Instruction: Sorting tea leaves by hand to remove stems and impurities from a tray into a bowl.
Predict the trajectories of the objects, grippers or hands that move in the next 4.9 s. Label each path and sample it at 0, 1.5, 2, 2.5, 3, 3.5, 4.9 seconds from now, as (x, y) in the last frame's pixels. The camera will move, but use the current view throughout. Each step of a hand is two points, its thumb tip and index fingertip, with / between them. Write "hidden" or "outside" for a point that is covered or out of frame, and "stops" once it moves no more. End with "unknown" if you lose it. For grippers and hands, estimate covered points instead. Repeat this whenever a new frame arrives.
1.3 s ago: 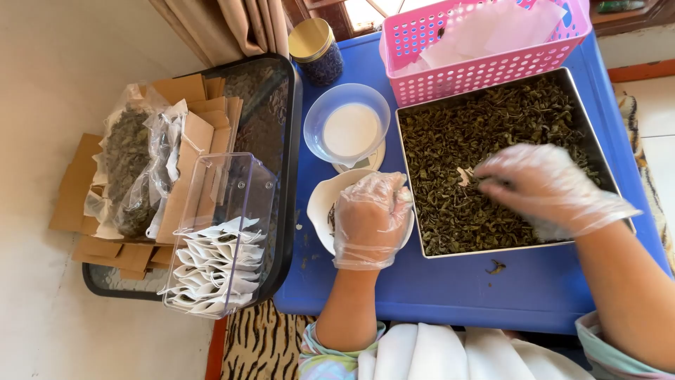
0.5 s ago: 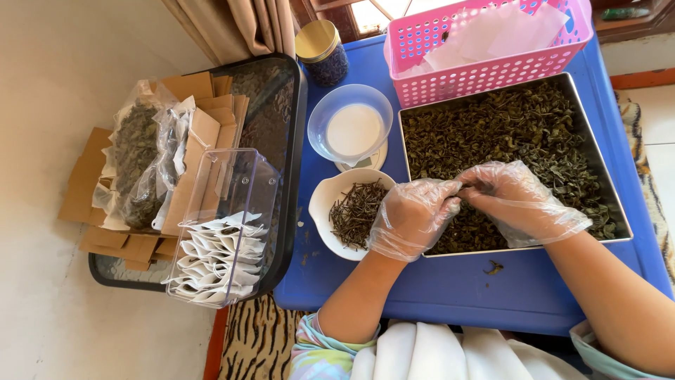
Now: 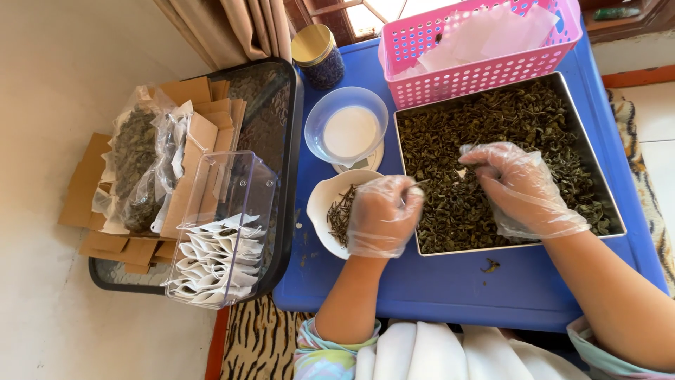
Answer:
left hand: (413, 188)/(415, 186) (436, 199)/(438, 184) (440, 198)/(438, 195) (386, 185)/(392, 187) (411, 201)/(418, 192) (401, 207)/(397, 203) (419, 191)/(422, 168)
right hand: (486, 172)/(464, 162) (465, 184)/(457, 181) (458, 188)/(452, 181) (492, 182)/(471, 169) (465, 196)/(463, 193) (465, 175)/(463, 178) (460, 180)/(458, 186)

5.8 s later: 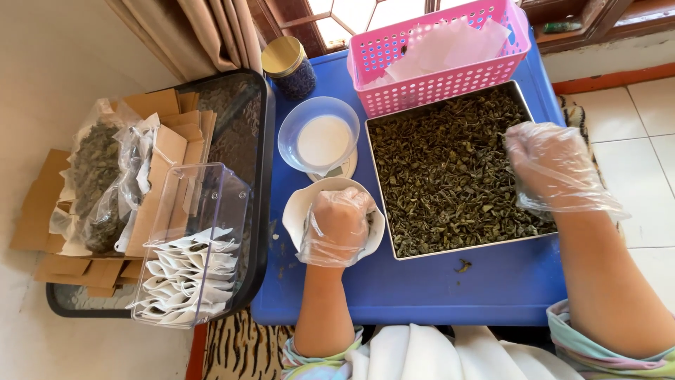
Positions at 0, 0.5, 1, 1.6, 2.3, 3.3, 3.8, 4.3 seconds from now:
dried tea sprig: hidden hidden hidden hidden hidden hidden (455, 160) (412, 197)
left hand: (351, 209)/(359, 205) (373, 197)/(374, 202) (460, 255)/(446, 253) (464, 261)/(457, 246) (458, 257)/(462, 246) (468, 264)/(484, 254) (446, 247)/(456, 221) (405, 204)/(405, 191)
right hand: (509, 141)/(506, 137) (476, 156)/(474, 156) (485, 151)/(483, 150) (481, 242)/(468, 178) (484, 162)/(478, 136) (451, 173)/(448, 163) (457, 174)/(448, 159) (418, 206)/(405, 193)

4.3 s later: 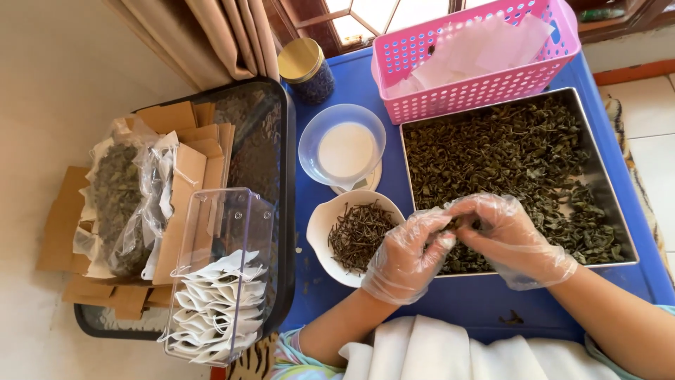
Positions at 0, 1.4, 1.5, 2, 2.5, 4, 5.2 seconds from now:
left hand: (453, 236)/(450, 220) (375, 213)/(388, 202) (388, 216)/(396, 205) (406, 224)/(413, 214) (422, 228)/(430, 213) (390, 224)/(390, 219) (372, 226)/(378, 220)
right hand: (460, 229)/(445, 215) (532, 182)/(519, 175) (529, 186)/(521, 179) (512, 210)/(518, 189) (490, 209)/(488, 209) (467, 242)/(460, 241) (468, 239)/(463, 214)

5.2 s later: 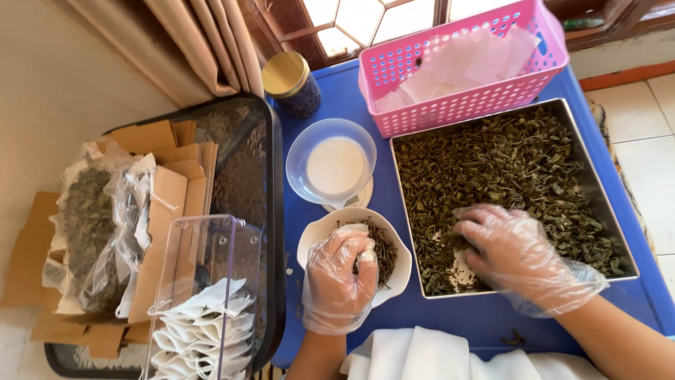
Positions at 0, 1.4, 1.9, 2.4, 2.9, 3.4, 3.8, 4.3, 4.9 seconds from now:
dried tea sprig: hidden hidden hidden hidden (521, 195) (477, 219) (465, 209) (465, 215) (484, 195)
left hand: (363, 250)/(370, 242) (376, 255)/(381, 246) (377, 255)/(382, 246) (385, 258)/(389, 249) (393, 258)/(398, 246) (450, 259)/(444, 227) (433, 228)/(442, 219) (444, 239)/(443, 223) (435, 241)/(442, 235)
right hand: (463, 253)/(456, 227) (495, 219)/(492, 206) (538, 183)/(529, 167) (505, 195)/(499, 173) (514, 204)/(506, 188) (472, 226)/(463, 216) (462, 211)/(456, 204) (458, 220)/(457, 214) (471, 207)/(462, 196)

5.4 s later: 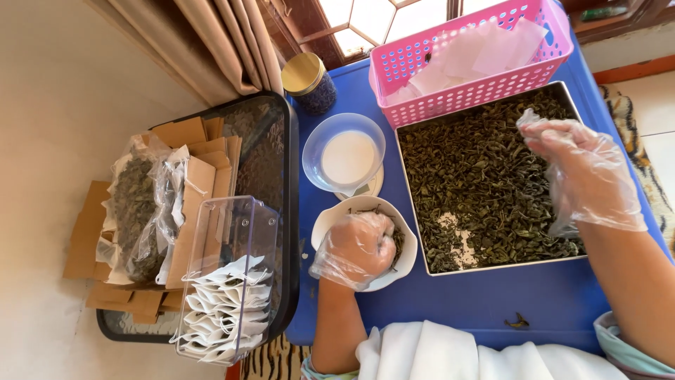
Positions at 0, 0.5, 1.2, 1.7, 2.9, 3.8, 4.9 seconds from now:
left hand: (386, 232)/(388, 228) (386, 234)/(380, 231) (426, 247)/(438, 223) (460, 263)/(465, 245) (437, 229)/(444, 208) (433, 227)/(432, 222) (366, 229)/(368, 211)
right hand: (538, 136)/(534, 132) (494, 175)/(489, 141) (489, 184)/(471, 166) (483, 205)/(465, 187) (463, 210)/(456, 200) (463, 212)/(453, 206) (482, 192)/(478, 185)

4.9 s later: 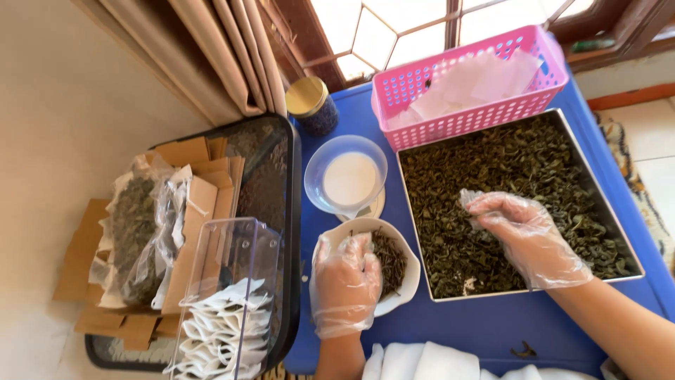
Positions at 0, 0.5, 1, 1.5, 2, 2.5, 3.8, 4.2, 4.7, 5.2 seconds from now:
left hand: (366, 256)/(367, 237) (401, 262)/(409, 241) (486, 309)/(487, 302) (492, 304)/(479, 302) (472, 313)/(481, 300) (482, 309)/(478, 303) (469, 312)/(479, 302) (482, 305)/(477, 302) (470, 311)/(478, 303) (484, 305)/(477, 304)
right hand: (480, 219)/(475, 213) (455, 257)/(438, 240) (464, 252)/(448, 242) (463, 219)/(454, 189) (417, 233)/(399, 192) (476, 222)/(459, 206) (462, 210)/(444, 195) (493, 191)/(472, 171) (475, 252)/(457, 215) (518, 243)/(509, 211)

